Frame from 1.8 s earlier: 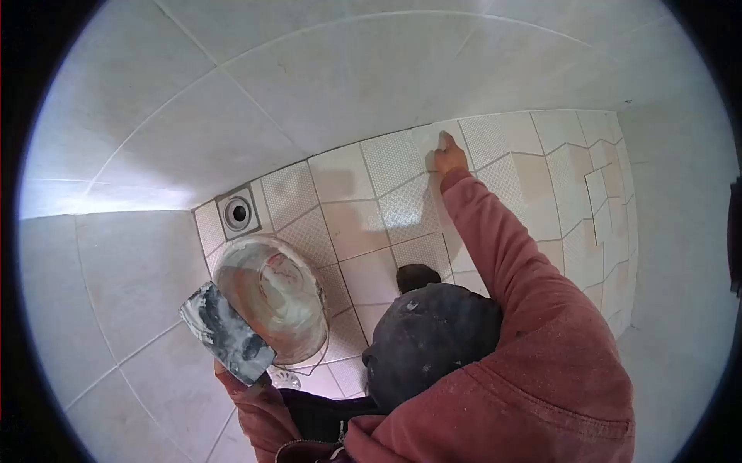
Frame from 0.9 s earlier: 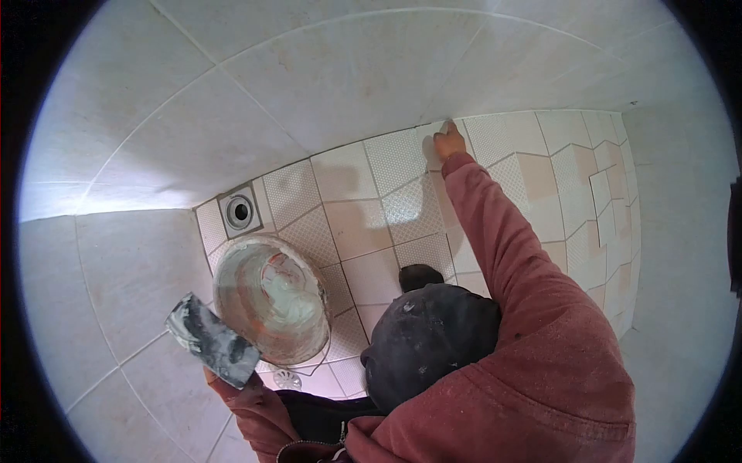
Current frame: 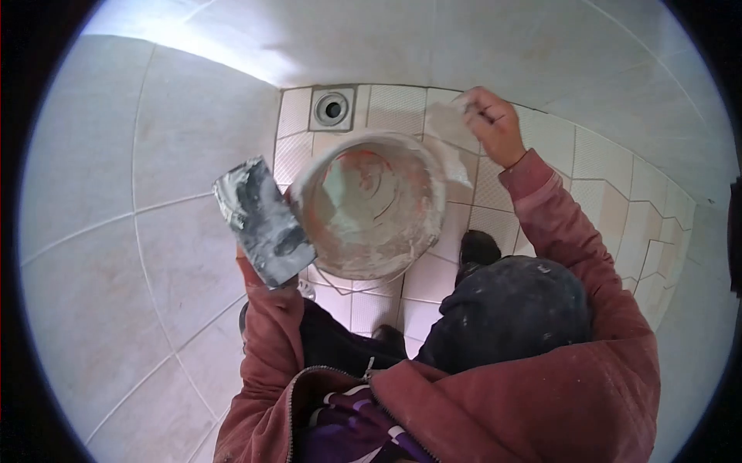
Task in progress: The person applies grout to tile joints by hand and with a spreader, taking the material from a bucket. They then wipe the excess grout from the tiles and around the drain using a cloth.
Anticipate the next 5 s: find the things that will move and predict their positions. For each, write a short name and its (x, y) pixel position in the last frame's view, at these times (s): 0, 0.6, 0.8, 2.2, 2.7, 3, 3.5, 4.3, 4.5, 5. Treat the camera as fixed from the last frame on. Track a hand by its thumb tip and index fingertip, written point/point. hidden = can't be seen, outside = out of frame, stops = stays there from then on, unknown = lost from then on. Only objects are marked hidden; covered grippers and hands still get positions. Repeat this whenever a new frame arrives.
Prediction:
grout-smeared dark spreader: (263, 222) (290, 218) (291, 217) (286, 210) (286, 212) (290, 211) (300, 211) (289, 215) stops
grout-coated bucket: (368, 206) (379, 209) (384, 209) (380, 203) (380, 204) (384, 203) (395, 198) (384, 200) stops
left hand: (263, 213)/(265, 190) (293, 226)/(295, 212) (308, 227)/(299, 205) (289, 210)/(291, 196) (285, 209)/(290, 196) (293, 210)/(297, 195) (319, 211)/(303, 183) (280, 211)/(285, 192) stops
right hand: (466, 119)/(454, 105) (370, 230)/(357, 217) (374, 237)/(362, 233) (528, 128)/(538, 122) (529, 125)/(540, 114) (518, 121)/(530, 112) (508, 115)/(522, 109) (505, 110)/(515, 106) (515, 121)/(529, 118) (501, 122)/(526, 110)

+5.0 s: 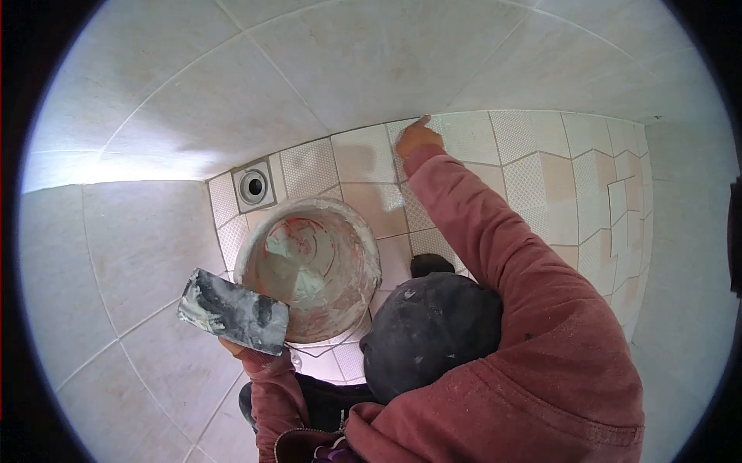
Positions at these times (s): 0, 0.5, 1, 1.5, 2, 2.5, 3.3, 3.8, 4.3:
left hand: (227, 311)/(228, 295) (232, 309)/(231, 295) (229, 310)/(229, 294) (242, 307)/(233, 292) (222, 316)/(224, 297) (227, 311)/(226, 296) (233, 313)/(233, 297) (224, 307)/(229, 286) (241, 309)/(236, 290)
right hand: (407, 141)/(430, 117) (396, 132)/(424, 120) (390, 132)/(407, 124) (387, 136)/(393, 131) (377, 140)/(398, 124) (409, 139)/(430, 116) (370, 144)/(380, 132) (317, 281)/(312, 276) (329, 223)/(317, 222)

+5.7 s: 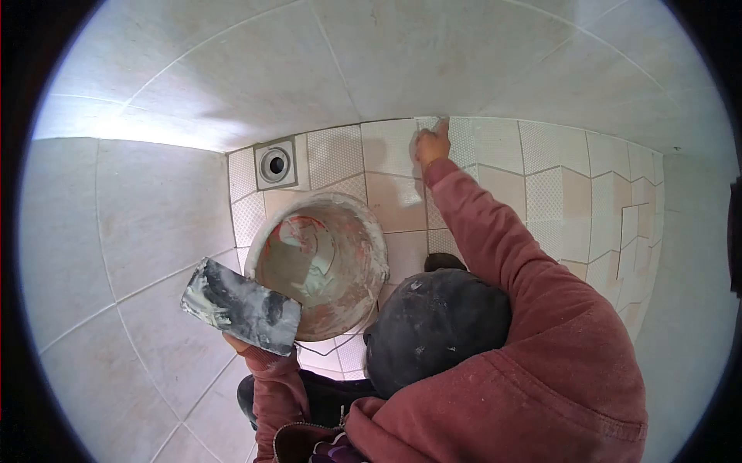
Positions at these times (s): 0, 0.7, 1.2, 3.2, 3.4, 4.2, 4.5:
left hand: (239, 305)/(237, 288) (236, 306)/(236, 287) (224, 309)/(232, 287) unknown
right hand: (413, 130)/(433, 119) (382, 133)/(395, 116) (352, 139)/(354, 140) (340, 145)/(366, 121) (357, 144)/(383, 126) (356, 141)/(392, 121) (362, 153)/(359, 123)

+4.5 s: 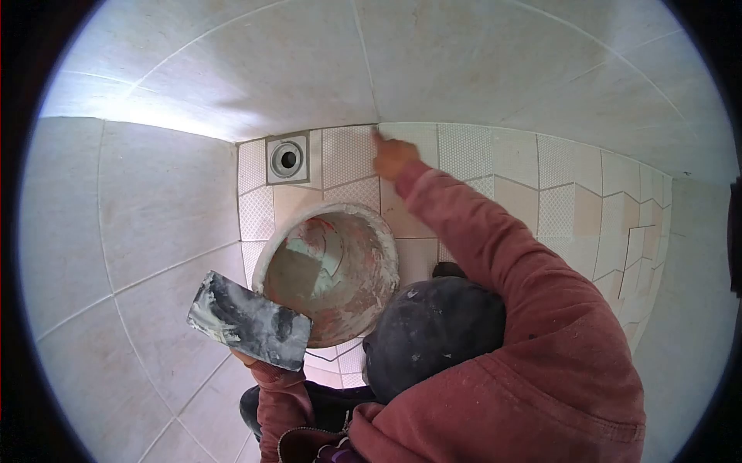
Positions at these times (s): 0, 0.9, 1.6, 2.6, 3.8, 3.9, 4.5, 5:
grout-coated bucket: (326, 274) (319, 286) (314, 294) stops
left hand: (228, 323)/(233, 297) (253, 318)/(245, 297) (236, 312)/(245, 290) stops
right hand: (380, 156)/(379, 124) (351, 229)/(337, 220) (341, 305)/(341, 301) (331, 151)/(345, 137) (359, 144)/(391, 129) (370, 140)/(404, 131) (345, 150)/(378, 135) (351, 146)/(378, 126)

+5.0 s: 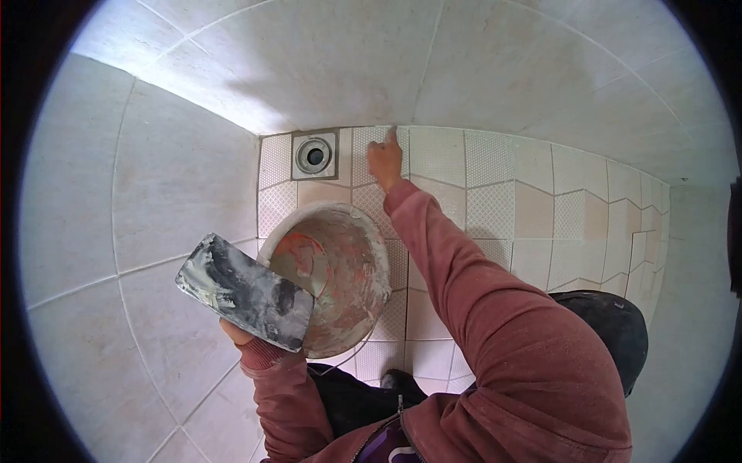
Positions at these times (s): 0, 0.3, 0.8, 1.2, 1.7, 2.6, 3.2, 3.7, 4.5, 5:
grout-smeared dark spreader: (245, 293) (244, 294) (240, 303) (241, 300) (242, 299) (239, 297) (242, 293) (240, 299) (241, 312) (242, 312)
left hand: (238, 284)/(239, 269) (236, 288)/(236, 270) (217, 306)/(233, 278) (218, 306)/(235, 278) (222, 298)/(233, 275) (218, 301)/(229, 270) (233, 282)/(234, 265) (219, 297)/(230, 272) (217, 319)/(232, 289) unknown
right hand: (374, 145)/(401, 129) (368, 140)/(399, 130) (349, 149)/(373, 130) (347, 145)/(376, 131) (342, 144)/(349, 138) (359, 164)/(337, 171) (329, 302)/(329, 301) (350, 153)/(361, 130) (324, 147)/(351, 135) (321, 150)/(329, 137)

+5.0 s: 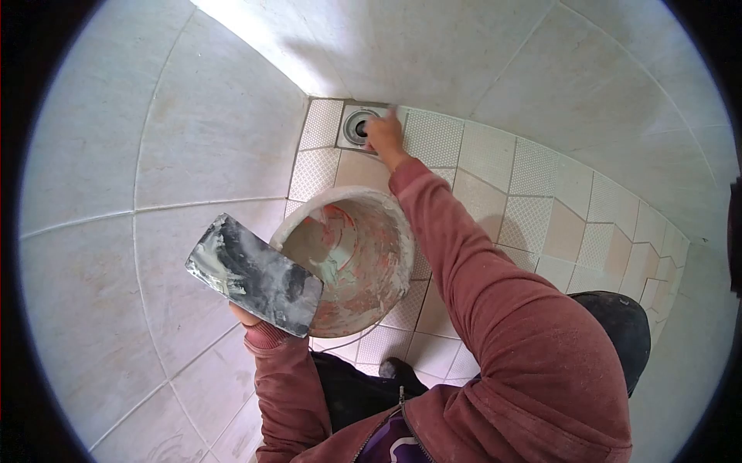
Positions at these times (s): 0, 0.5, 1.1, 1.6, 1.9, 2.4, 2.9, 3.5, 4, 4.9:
grout-smeared dark spreader: (253, 274) (254, 274) (254, 269) (250, 263) (266, 252) (259, 198) (274, 190) (379, 234) (328, 259) (694, 328)
grout-coated bucket: (340, 260) (341, 261) (343, 262) (340, 257) (345, 264) (343, 240) (345, 243) (335, 268) (345, 251) (351, 243)
right hand: (369, 122)/(380, 111) (392, 125)/(418, 113) (396, 125)/(420, 117) (360, 124)/(376, 105) (441, 135)/(448, 120) (431, 239)/(396, 217) (393, 232)/(387, 201) (397, 260)/(380, 225) (350, 268)/(346, 242) (688, 354)/(699, 316)

